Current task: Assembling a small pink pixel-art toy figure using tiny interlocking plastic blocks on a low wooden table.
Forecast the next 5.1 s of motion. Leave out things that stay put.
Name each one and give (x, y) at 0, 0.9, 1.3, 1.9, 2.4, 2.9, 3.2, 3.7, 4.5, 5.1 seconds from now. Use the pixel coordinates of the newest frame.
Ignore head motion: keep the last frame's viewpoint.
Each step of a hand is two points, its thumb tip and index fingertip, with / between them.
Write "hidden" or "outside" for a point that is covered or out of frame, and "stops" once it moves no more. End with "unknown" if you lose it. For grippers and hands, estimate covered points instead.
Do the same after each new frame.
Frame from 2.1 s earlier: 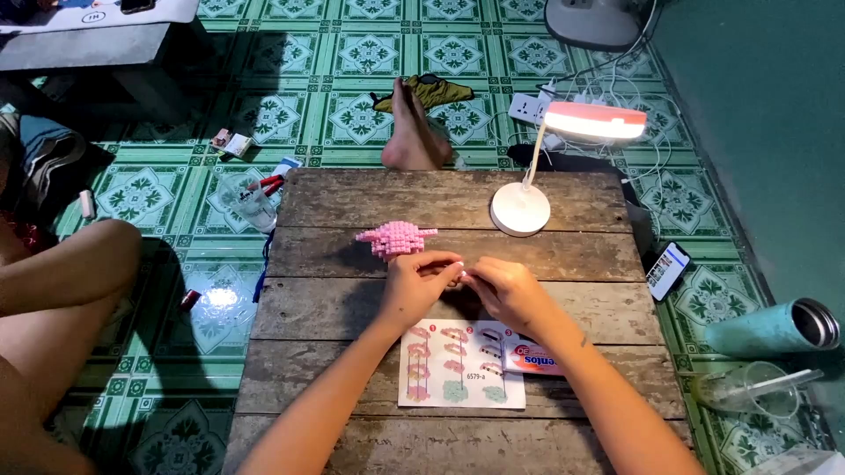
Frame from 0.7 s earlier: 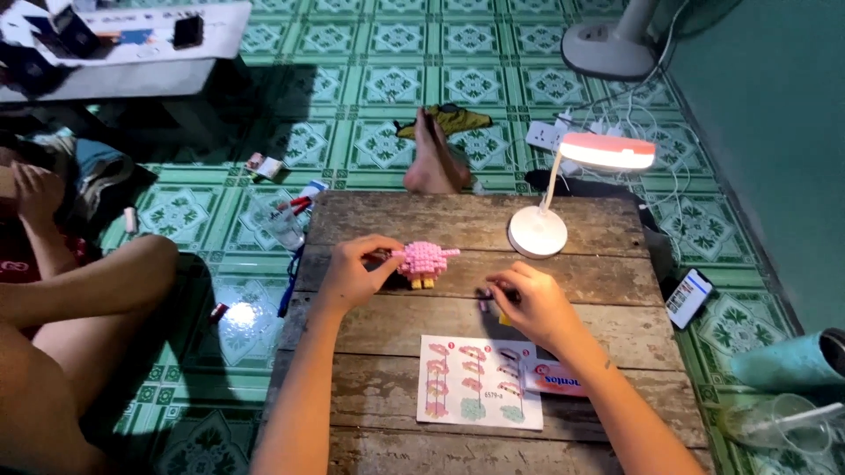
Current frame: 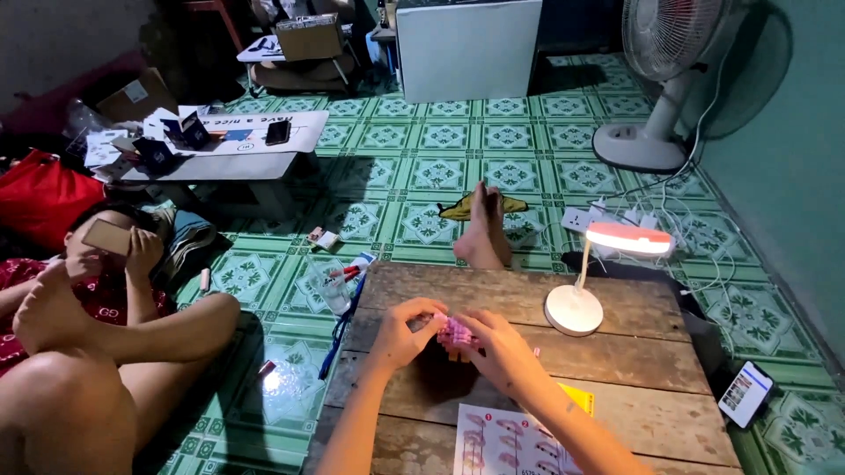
yellow block separator tool: (577, 398) (558, 378) (558, 379) (551, 376) (548, 380) (544, 383) (544, 383) (560, 392) (552, 387) hidden
left hand: (444, 318)/(446, 321) (523, 366)/(534, 354) (525, 363)/(524, 356) (515, 357)/(516, 350) (521, 361)/(523, 354) (521, 364)/(520, 358) (520, 367)/(525, 349) (520, 366)/(525, 345) (515, 365)/(518, 358) (466, 352)/(464, 322)
right hand: (458, 346)/(453, 316) (529, 364)/(530, 357) (529, 365)/(528, 353) (531, 369)/(532, 364) (530, 366)/(528, 357) (536, 361)/(538, 354) (539, 362)/(538, 348) (557, 383)/(562, 388) (535, 383)/(530, 369) (533, 379)/(528, 370)

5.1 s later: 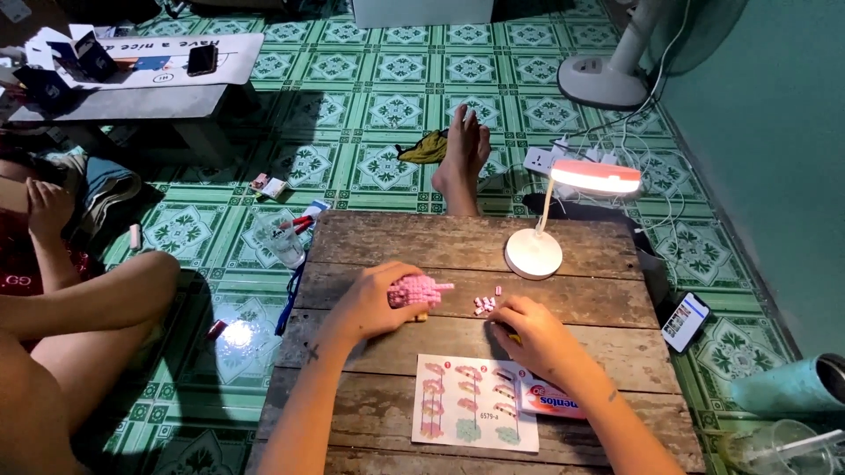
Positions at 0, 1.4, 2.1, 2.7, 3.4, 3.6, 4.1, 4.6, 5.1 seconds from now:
pink block figure body: (415, 293) (450, 315) (410, 284) stops
left hand: (424, 310)/(421, 279) (459, 342)/(457, 297) (474, 322)/(481, 295) (474, 310)/(480, 303) (459, 288)/(450, 281) (473, 296)/(455, 284) (462, 290)/(448, 276) (473, 295)/(461, 279) (471, 297)/(452, 276)
right hand: (494, 331)/(489, 322) (493, 315)/(492, 318) (495, 307)/(482, 318) (491, 316)/(486, 324) (488, 321)/(482, 309) (487, 316)/(483, 311) (493, 313)/(492, 308) (488, 316)/(486, 315) (482, 318)/(479, 324)

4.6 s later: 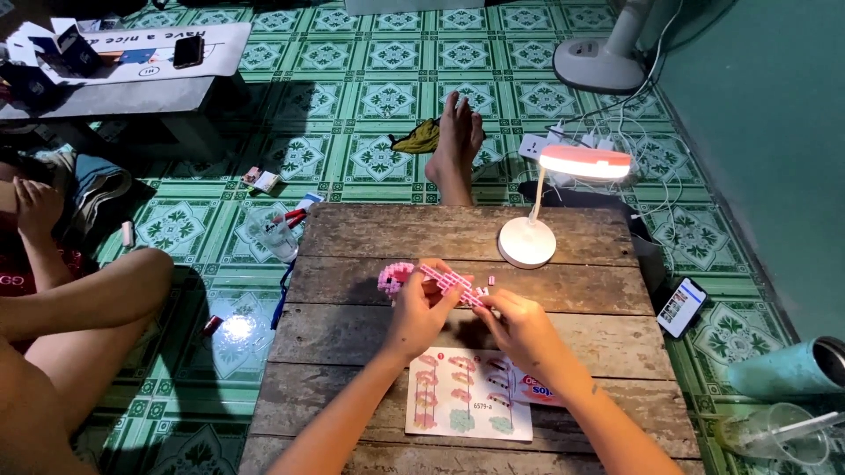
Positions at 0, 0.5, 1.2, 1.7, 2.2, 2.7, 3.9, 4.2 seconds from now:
flat pink block head section: (450, 284) (439, 278) (455, 285) (455, 289) (462, 314) stops
left hand: (466, 289)/(453, 272) (463, 290)/(444, 269) (469, 294)/(459, 277) (462, 291)/(471, 295) (482, 312)/(477, 324) (478, 309)/(478, 321) (482, 311)/(488, 311) (480, 306)/(488, 312)
right hand: (481, 309)/(479, 308) (475, 311)/(472, 317) (481, 309)/(476, 310) (486, 299)/(493, 312) (490, 301)/(504, 321) (495, 297)/(502, 321) (491, 305)/(496, 321) (488, 310)/(485, 317)

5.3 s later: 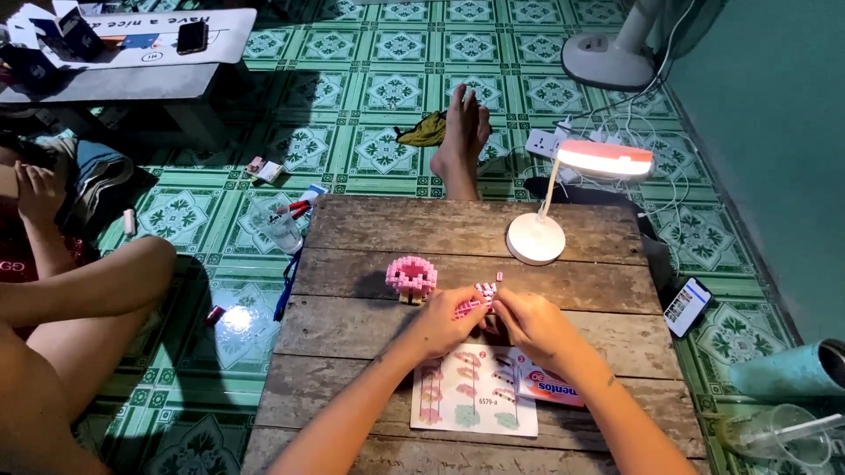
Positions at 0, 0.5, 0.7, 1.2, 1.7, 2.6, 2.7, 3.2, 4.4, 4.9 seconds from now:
flat pink block head section: (470, 307) (471, 303) (470, 304) (473, 305) (471, 301) (477, 302) (476, 302) (473, 298) (491, 303) (484, 298)
left hand: (485, 308)/(489, 314) (477, 311)/(484, 303) (482, 313)/(489, 300) (481, 309)/(487, 300) (482, 308)/(484, 300) (485, 319)/(487, 302) (483, 317)/(490, 299) (479, 311)/(488, 292) (481, 302)/(500, 290) (476, 302)/(493, 280)
right hand: (498, 303)/(501, 317) (500, 296)/(515, 312) (499, 298)/(504, 311) (496, 301)/(504, 317) (486, 314)/(491, 330) (508, 318)/(513, 314) (507, 314)/(511, 312) (507, 333)/(516, 329) (507, 307)/(508, 304) (517, 350)/(522, 334)

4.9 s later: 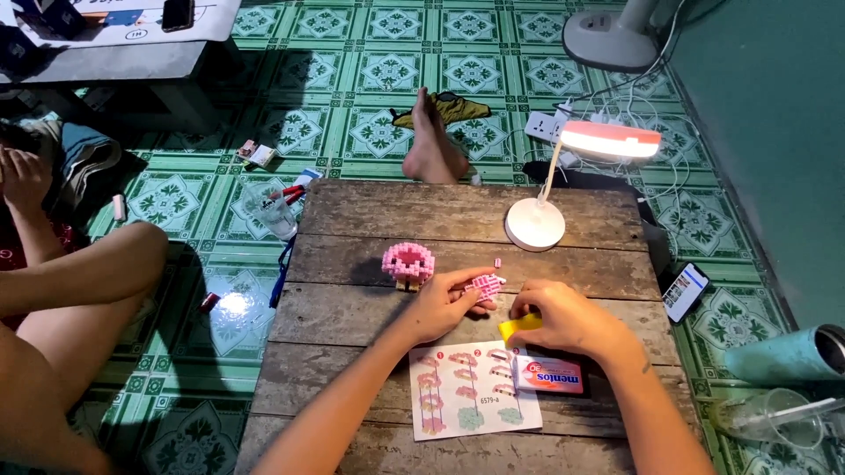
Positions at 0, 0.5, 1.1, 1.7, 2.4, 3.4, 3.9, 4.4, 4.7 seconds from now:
flat pink block head section: (483, 286) (482, 289) (482, 294) (484, 296) (483, 292) (489, 315) (487, 326) stops
yellow block separator tool: (519, 326) (522, 303) (510, 297) (503, 297) (499, 291) (535, 316) (532, 333) (526, 343) (526, 343)
left hand: (476, 291)/(493, 268) (479, 311)/(489, 274) (481, 318)/(494, 283) (477, 313)/(496, 285) (481, 310)/(495, 282) (501, 336)/(502, 310) (465, 318)/(495, 298) (480, 297)/(491, 267) (489, 292)/(497, 274)
right hand: (516, 339)/(521, 323) (515, 313)/(517, 300) (503, 302)/(497, 295) (501, 300)/(498, 300) (501, 297)/(498, 294) (525, 310)/(529, 304) (517, 332)/(529, 328) (500, 310)/(506, 304) (496, 295)/(491, 289)

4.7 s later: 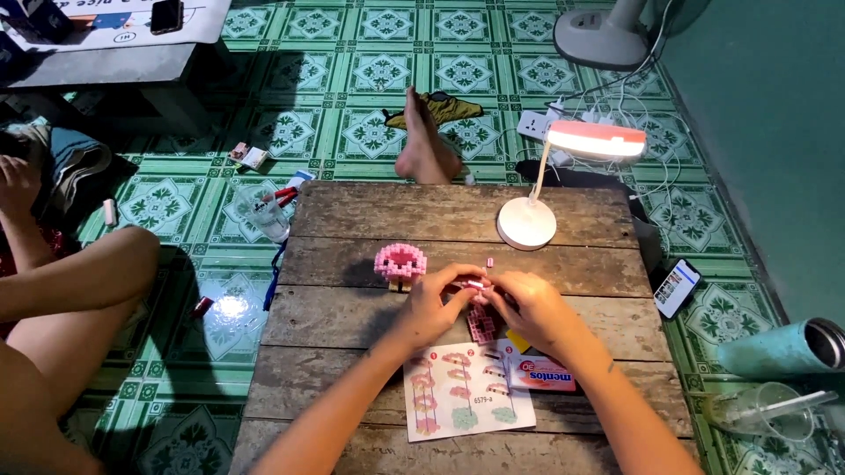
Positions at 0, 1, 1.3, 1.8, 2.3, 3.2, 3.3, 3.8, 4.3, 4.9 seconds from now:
small pink block cluster: (473, 284) (477, 285) (476, 281) (477, 283) (480, 280) (483, 284) (483, 283) (483, 288) (483, 289) (486, 294)
right hand: (487, 294)/(482, 288) (498, 295)/(499, 291) (485, 289)/(485, 284) (482, 293)/(492, 293) (482, 299)/(491, 308) (494, 287)/(500, 300) stops

